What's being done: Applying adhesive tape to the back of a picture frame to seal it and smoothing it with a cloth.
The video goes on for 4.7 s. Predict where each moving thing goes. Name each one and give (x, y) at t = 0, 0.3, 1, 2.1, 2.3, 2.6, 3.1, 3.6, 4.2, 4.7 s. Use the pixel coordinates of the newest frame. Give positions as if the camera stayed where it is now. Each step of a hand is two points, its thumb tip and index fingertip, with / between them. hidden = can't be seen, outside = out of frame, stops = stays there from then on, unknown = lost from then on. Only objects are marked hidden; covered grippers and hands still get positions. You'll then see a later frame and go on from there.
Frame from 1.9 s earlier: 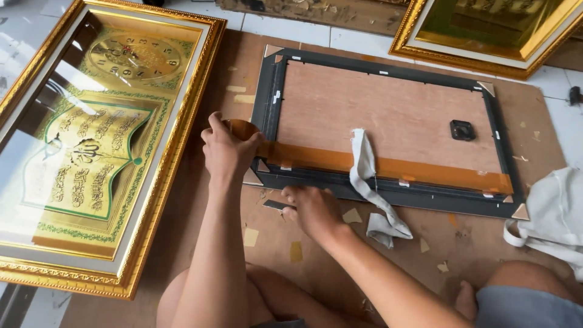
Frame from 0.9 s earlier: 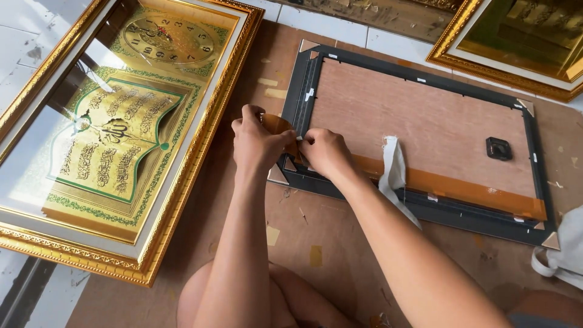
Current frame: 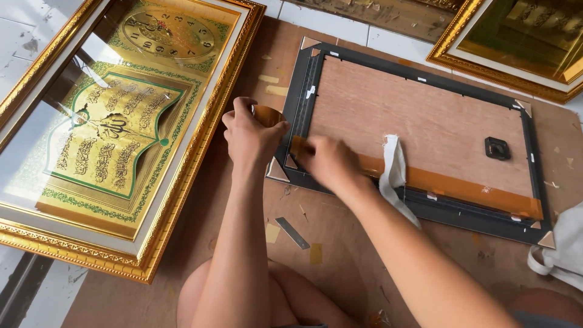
brown packing tape roll: (266, 118) (267, 117) (278, 106) (412, 199) (419, 202) (410, 197) (384, 186) (402, 191) stops
left hand: (286, 128)/(253, 104) (288, 128)/(254, 104) (298, 97)/(280, 121) (425, 233)/(404, 221) (427, 241)/(406, 211) (398, 211)/(411, 189) (382, 207)/(386, 167) (405, 208)/(412, 182) (406, 208)/(409, 180) (410, 209)/(413, 181)
right hand: (302, 157)/(307, 159) (291, 143)/(308, 136) (308, 123)/(314, 125) (428, 209)/(432, 199) (445, 201)/(439, 199) (485, 201)/(474, 198) (563, 229)/(561, 230) (555, 232)/(554, 235) stops

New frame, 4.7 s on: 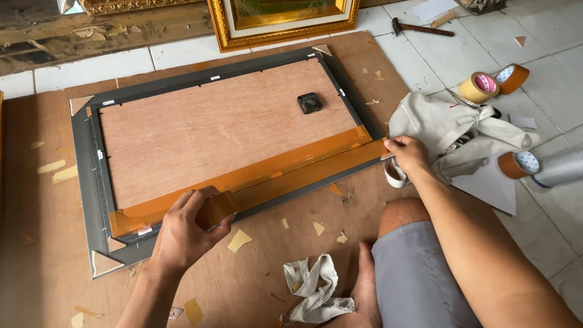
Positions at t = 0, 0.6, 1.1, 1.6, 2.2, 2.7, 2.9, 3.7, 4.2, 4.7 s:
small white cloth rag: (316, 291) (316, 291) (316, 291) (316, 291) (316, 291) (316, 291) (316, 291) (316, 291) (316, 291) (313, 245)
right hand: (386, 142)/(388, 142) (387, 145)/(388, 145) (392, 144)/(394, 145) (389, 144)/(390, 145) (387, 145)/(389, 145) (388, 144)/(389, 145) (387, 144)/(388, 145) (394, 145)/(395, 144) (316, 219)/(330, 214) (324, 196)/(323, 189)

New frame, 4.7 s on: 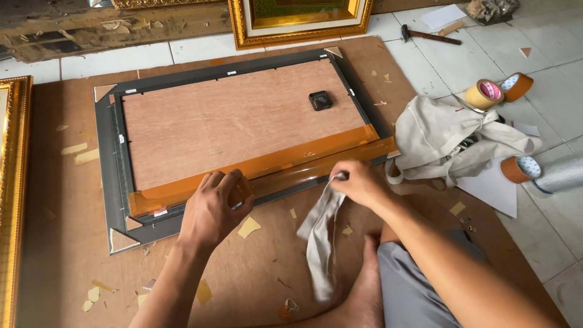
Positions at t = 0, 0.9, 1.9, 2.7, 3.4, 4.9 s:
small white cloth rag: (320, 232) (346, 205) (360, 196) (363, 196) (352, 202) (350, 198)
right hand: (333, 185)/(332, 179) (334, 177)/(330, 164) (373, 167)/(374, 146) (368, 167)/(372, 145) (346, 175)/(352, 152) (353, 178)/(349, 156)

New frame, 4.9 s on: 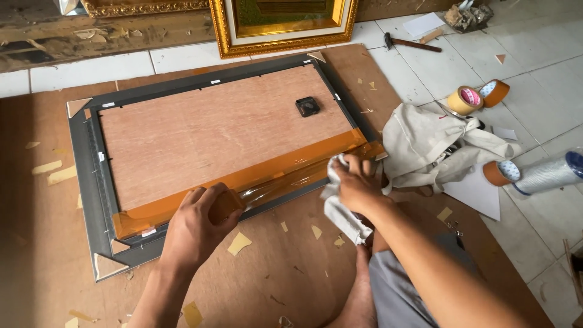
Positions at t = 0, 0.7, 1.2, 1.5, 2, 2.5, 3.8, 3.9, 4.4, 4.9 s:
brown packing tape roll: (225, 205) (217, 211) (199, 220) (197, 222) (215, 211) (213, 212) (130, 242) (74, 266) (25, 294) (34, 290)
small white cloth rag: (341, 205) (331, 211) (331, 212) (330, 212) (325, 215) (319, 221) (304, 231) stops
left hand: (237, 216)/(224, 192) (232, 226)/(216, 194) (217, 241)/(197, 190) (206, 237)/(201, 211) (226, 219)/(214, 213) (226, 222)/(212, 201) (158, 254)/(146, 213) (110, 282)/(78, 249) (34, 272)/(12, 266) (44, 272)/(45, 263)
right hand: (342, 185)/(337, 162) (340, 176)/(337, 159) (342, 171)/(337, 157) (340, 171)/(336, 157) (326, 187)/(316, 167) (319, 185)/(312, 175) (279, 198)/(267, 191) stops

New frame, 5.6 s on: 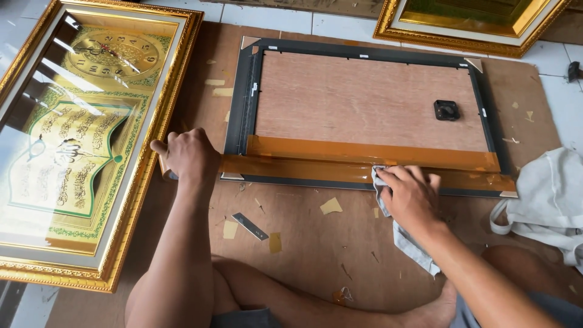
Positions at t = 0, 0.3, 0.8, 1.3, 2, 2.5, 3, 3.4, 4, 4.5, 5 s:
small white cloth rag: (399, 230) (331, 177) (307, 176) (402, 204) (266, 196) (285, 197) (277, 196) (275, 195) (361, 198) (238, 195) (282, 196)
left hand: (198, 151)/(206, 149) (199, 147)/(207, 148) (201, 147)/(210, 143) (217, 154)/(220, 152) (199, 164)/(197, 137) (200, 162)/(197, 134) (204, 160)/(200, 134) (202, 159)/(202, 133) (215, 147)/(216, 153) (219, 160)/(220, 153) (213, 153)/(221, 145)
right hand: (388, 186)/(377, 171) (344, 182)/(326, 170) (320, 177)/(307, 169) (410, 186)/(399, 172) (285, 186)/(279, 167) (219, 194)/(220, 161) (210, 193)/(214, 165) (218, 195)/(216, 162) (359, 213)/(368, 178) (249, 206)/(240, 175) (222, 191)/(219, 163)

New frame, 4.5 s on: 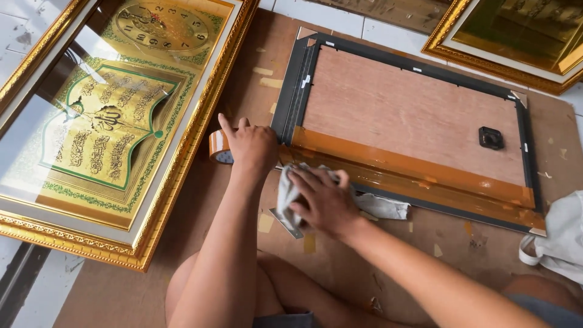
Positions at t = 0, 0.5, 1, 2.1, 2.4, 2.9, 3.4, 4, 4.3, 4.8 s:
brown packing tape roll: (222, 147) (221, 147) (223, 145) (249, 138) (251, 138) (253, 138) (251, 127) (256, 114) (323, 137) (408, 213)
small white cloth rag: (296, 190) (343, 198) (336, 209) (360, 206) (360, 206) (360, 206) (360, 206) (360, 206) (339, 227) (400, 291)
metal cutter blade: (286, 223) (286, 223) (286, 223) (288, 171) (279, 159) (274, 166) (274, 215) stops
left hand: (265, 151)/(265, 144) (261, 143)/(269, 136) (266, 148)/(274, 136) (260, 152)/(249, 122) (264, 152)/(254, 122) (267, 152)/(257, 124) (267, 137)/(254, 124) (275, 123)/(258, 125) (339, 151)/(322, 148) (424, 237)/(400, 229)
right hand: (293, 202)/(288, 169) (269, 183)/(270, 154) (360, 188)/(358, 193) (287, 170)/(287, 160) (275, 157)/(281, 149) (265, 150)/(268, 150) (274, 189)/(279, 182) (258, 202)/(266, 202) (351, 218)/(348, 220) (427, 219)/(417, 210)

